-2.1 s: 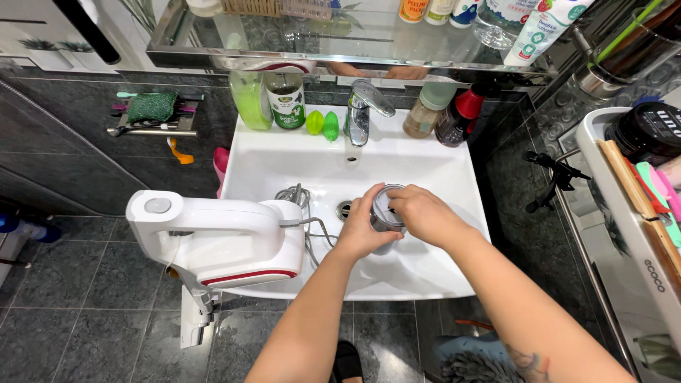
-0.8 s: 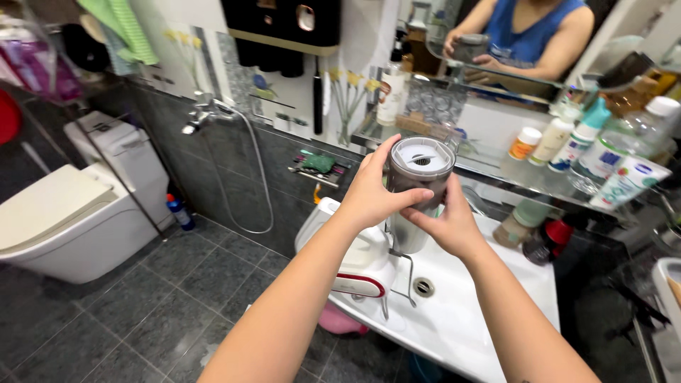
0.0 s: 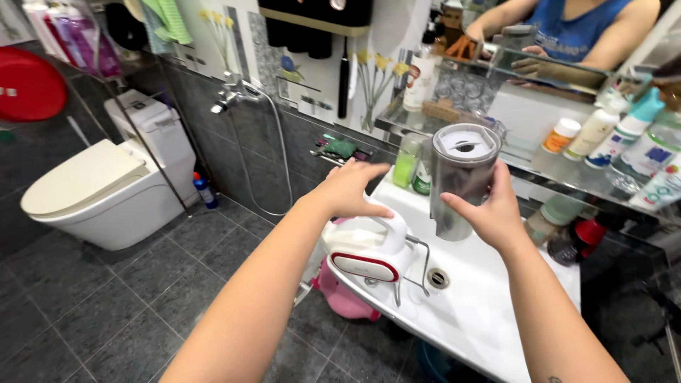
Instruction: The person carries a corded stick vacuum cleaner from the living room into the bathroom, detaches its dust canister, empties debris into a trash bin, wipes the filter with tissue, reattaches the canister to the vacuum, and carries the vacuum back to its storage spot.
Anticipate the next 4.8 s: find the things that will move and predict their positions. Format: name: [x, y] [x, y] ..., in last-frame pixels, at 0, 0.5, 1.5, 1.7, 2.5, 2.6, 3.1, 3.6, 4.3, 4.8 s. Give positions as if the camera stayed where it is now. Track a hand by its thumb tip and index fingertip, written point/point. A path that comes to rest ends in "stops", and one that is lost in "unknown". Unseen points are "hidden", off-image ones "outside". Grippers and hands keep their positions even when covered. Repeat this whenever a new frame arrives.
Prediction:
white and red stick vacuum cleaner: [367, 243] [371, 245] [329, 221] [304, 215] [264, 176] [263, 173] [250, 170] [244, 171] [235, 178] [240, 171]
translucent grey dust canister: [462, 179] [478, 232] [440, 225] [398, 213] [289, 231] [286, 237] [280, 230] [275, 220] [255, 230] [253, 229]
left hand: [389, 221]/[388, 164] [355, 223]/[344, 164] [291, 192]/[284, 188] [261, 189]/[254, 187] [217, 157]/[209, 162] [217, 156]/[210, 162] [200, 152]/[193, 160] [192, 152]/[186, 157] [178, 160]/[173, 163] [184, 157]/[178, 165]
right hand: [445, 200]/[480, 158] [462, 250]/[495, 214] [426, 249]/[452, 209] [388, 241]/[410, 200] [282, 258]/[298, 216] [281, 263]/[298, 223] [281, 253]/[297, 216] [278, 237]/[285, 197] [249, 246]/[265, 207] [243, 235]/[252, 211]

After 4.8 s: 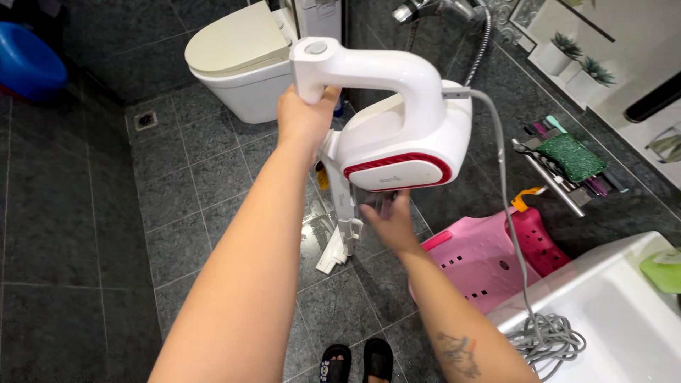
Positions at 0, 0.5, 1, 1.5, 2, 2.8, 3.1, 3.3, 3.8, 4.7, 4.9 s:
white and red stick vacuum cleaner: [402, 136] [418, 149] [426, 163] [427, 150] [434, 141] [432, 145] [432, 144] [434, 145] [426, 149] [410, 149] [402, 152]
translucent grey dust canister: [378, 201] [383, 215] [383, 225] [379, 217] [386, 213] [382, 215] [382, 215] [385, 215] [390, 206] [383, 221] [381, 219]
left hand: [338, 85]/[326, 90] [349, 95]/[335, 98] [344, 132]/[336, 128] [339, 129]/[334, 129] [344, 130]/[338, 129] [341, 134]/[335, 134] [340, 134]/[334, 135] [346, 134]/[340, 134] [352, 135]/[344, 133] [369, 102]/[377, 120] [383, 62]/[400, 69]
right hand: [364, 204]/[386, 177] [401, 188]/[382, 195] [395, 204]/[382, 211] [393, 191]/[377, 193] [403, 189]/[386, 190] [398, 190]/[380, 191] [395, 191]/[379, 192] [398, 192]/[384, 194] [429, 207]/[421, 204] [421, 121]/[449, 98] [412, 129]/[430, 93]

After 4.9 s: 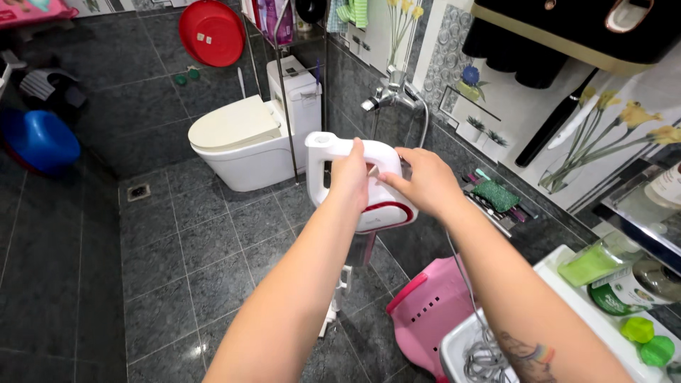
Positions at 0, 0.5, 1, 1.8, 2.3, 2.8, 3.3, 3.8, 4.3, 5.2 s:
white and red stick vacuum cleaner: [375, 197] [363, 196] [384, 208] [390, 232] [378, 230] [333, 240] [335, 234] [337, 238] [330, 228] [341, 241]
translucent grey dust canister: [363, 249] [355, 250] [370, 260] [378, 278] [362, 277] hidden hidden hidden [333, 279] hidden
bundled grey power cord: [487, 360] [487, 360] [488, 361] [499, 359] [525, 274] [541, 144] [399, 166] [382, 153] [375, 173] [402, 188]
left hand: [356, 138]/[368, 142] [330, 141]/[346, 143] [354, 151]/[364, 154] [359, 173]/[369, 174] [345, 171]/[358, 173] [349, 170]/[351, 186] [357, 172]/[359, 179] [359, 175]/[363, 179] [346, 167]/[338, 173] [334, 167]/[346, 185]
right hand: [379, 178]/[389, 155] [585, 321]/[572, 326] [498, 331]/[495, 353] [504, 340]/[495, 341] [539, 261]/[523, 264] [529, 136]/[541, 127] [378, 171]/[401, 156] [351, 200]/[363, 163] [390, 211]/[393, 192] [357, 209]/[350, 200]

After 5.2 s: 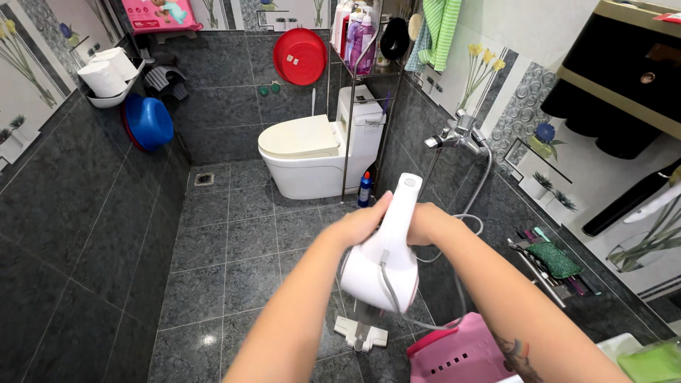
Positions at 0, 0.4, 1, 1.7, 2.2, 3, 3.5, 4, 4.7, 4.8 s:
white and red stick vacuum cleaner: [381, 266] [374, 287] [379, 307] [411, 300] [413, 315] [313, 216] [243, 303] outside hidden hidden
bundled grey power cord: [452, 229] [421, 255] [429, 254] [437, 225] [391, 246] [221, 190] [85, 328] hidden hidden hidden
left hand: [390, 193]/[396, 214] [395, 245]/[393, 226] [395, 256]/[392, 218] [402, 252]/[382, 225] [403, 259]/[380, 231] [234, 207]/[178, 216] [116, 356]/outside unknown
right hand: [402, 239]/[396, 229] [399, 252]/[387, 235] [432, 232]/[436, 232] [401, 244]/[415, 218] [390, 250]/[391, 246] [238, 158]/[222, 153] [66, 310]/[78, 290] unknown

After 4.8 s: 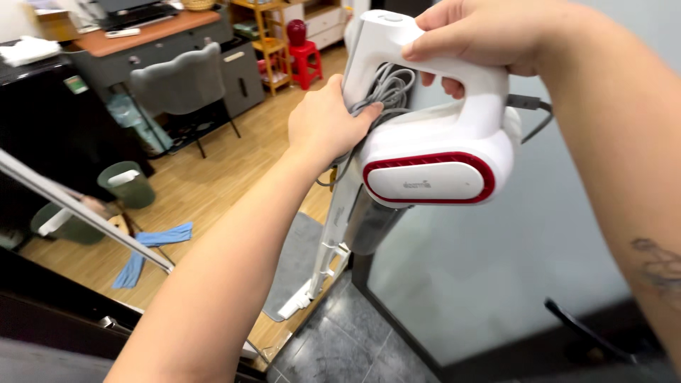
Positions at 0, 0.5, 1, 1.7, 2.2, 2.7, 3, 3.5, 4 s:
white and red stick vacuum cleaner: [438, 154] [331, 71] [272, 62] [252, 52] [246, 46] [260, 27] [260, 22] [260, 13] outside
translucent grey dust canister: [372, 226] [307, 145] [255, 123] [233, 93] [222, 65] [238, 42] hidden hidden hidden
bundled grey power cord: [387, 90] [277, 35] [225, 29] [221, 25] [228, 21] [254, 10] [254, 6] outside outside
left hand: [377, 111]/[343, 96] [271, 42]/[242, 38] [217, 35]/[198, 39] [215, 28]/[205, 30] [224, 16]/[221, 14] [253, 3]/outside [257, 3]/outside [260, 1]/[259, 6] outside
right hand: [408, 55]/[411, 64] [401, 29]/[426, 12] [295, 82]/[301, 59] outside [229, 15]/outside outside outside outside outside

